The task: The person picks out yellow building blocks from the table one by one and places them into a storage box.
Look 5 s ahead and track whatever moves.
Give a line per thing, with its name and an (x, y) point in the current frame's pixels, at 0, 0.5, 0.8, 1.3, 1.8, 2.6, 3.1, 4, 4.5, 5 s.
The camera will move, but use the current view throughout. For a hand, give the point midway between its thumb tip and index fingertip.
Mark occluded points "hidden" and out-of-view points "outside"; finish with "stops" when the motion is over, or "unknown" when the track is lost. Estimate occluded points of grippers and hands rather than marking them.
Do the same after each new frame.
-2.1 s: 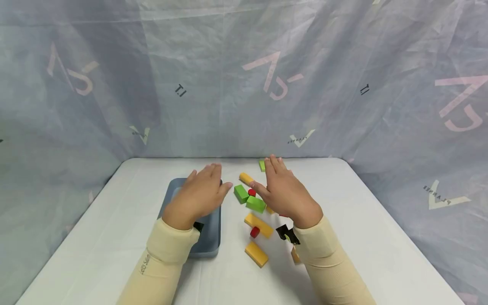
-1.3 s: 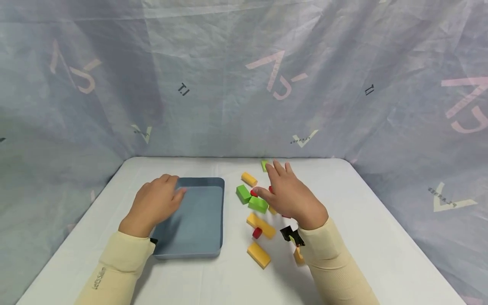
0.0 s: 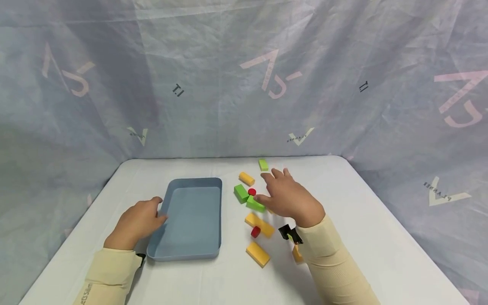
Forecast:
right hand: (260, 187) (261, 194) (263, 195) (268, 198) (270, 200) (268, 205) (269, 206) (273, 209) stops

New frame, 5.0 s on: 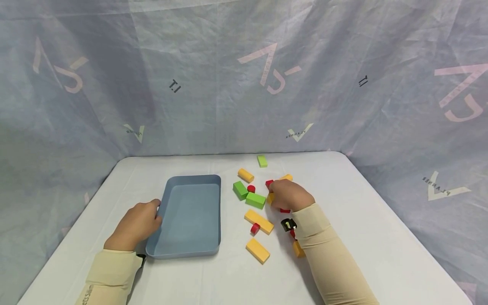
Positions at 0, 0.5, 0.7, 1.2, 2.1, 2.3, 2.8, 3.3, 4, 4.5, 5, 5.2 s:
yellow cube block: (271, 198) (271, 196) (270, 194) (264, 187) (253, 191) (251, 193) (245, 196) (242, 197) (235, 199) (230, 200) (222, 204) (219, 207)
right hand: (272, 202) (271, 200) (270, 197) (263, 193) (254, 196) (250, 197) (245, 202) (242, 204) (234, 204) (227, 204) (221, 209) (219, 210)

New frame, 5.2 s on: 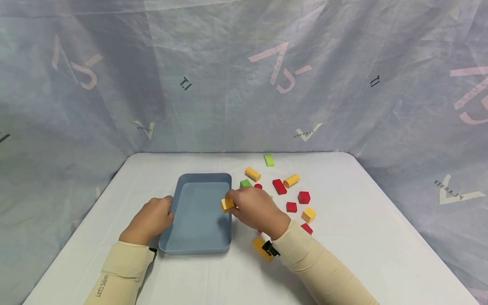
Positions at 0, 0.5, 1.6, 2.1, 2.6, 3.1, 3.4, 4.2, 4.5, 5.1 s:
yellow cube block: (227, 204) (224, 211) (220, 221) (220, 224) (220, 224) stops
right hand: (227, 208) (225, 213) (222, 222) (222, 223) (223, 224) (222, 225) (223, 225) (222, 228) (222, 227) (221, 223)

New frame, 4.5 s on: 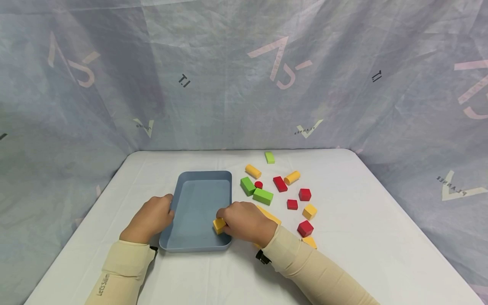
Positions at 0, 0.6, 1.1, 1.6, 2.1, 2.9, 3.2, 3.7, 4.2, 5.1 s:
right hand: (222, 225) (222, 221) (228, 209) (238, 199) (251, 190) (265, 180) (269, 178) (275, 177) stops

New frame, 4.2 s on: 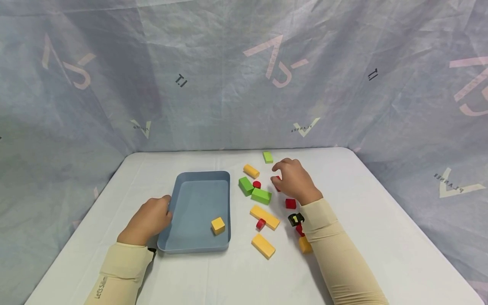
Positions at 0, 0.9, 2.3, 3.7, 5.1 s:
right hand: (274, 176) (274, 177) (275, 182) (281, 182) (284, 174)

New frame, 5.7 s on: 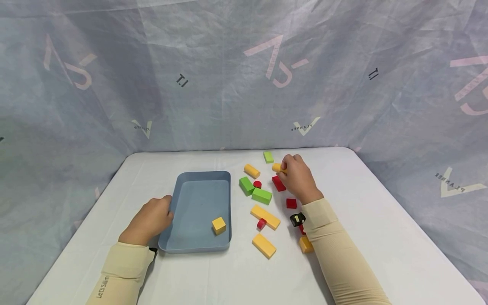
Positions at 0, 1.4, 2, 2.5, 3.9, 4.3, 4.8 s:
yellow cylinder block: (280, 168) (271, 167) (266, 167) (262, 168) (249, 176) (245, 179) (240, 184)
right hand: (282, 173) (270, 169) (266, 169) (262, 170) (248, 180) (244, 182) (240, 188)

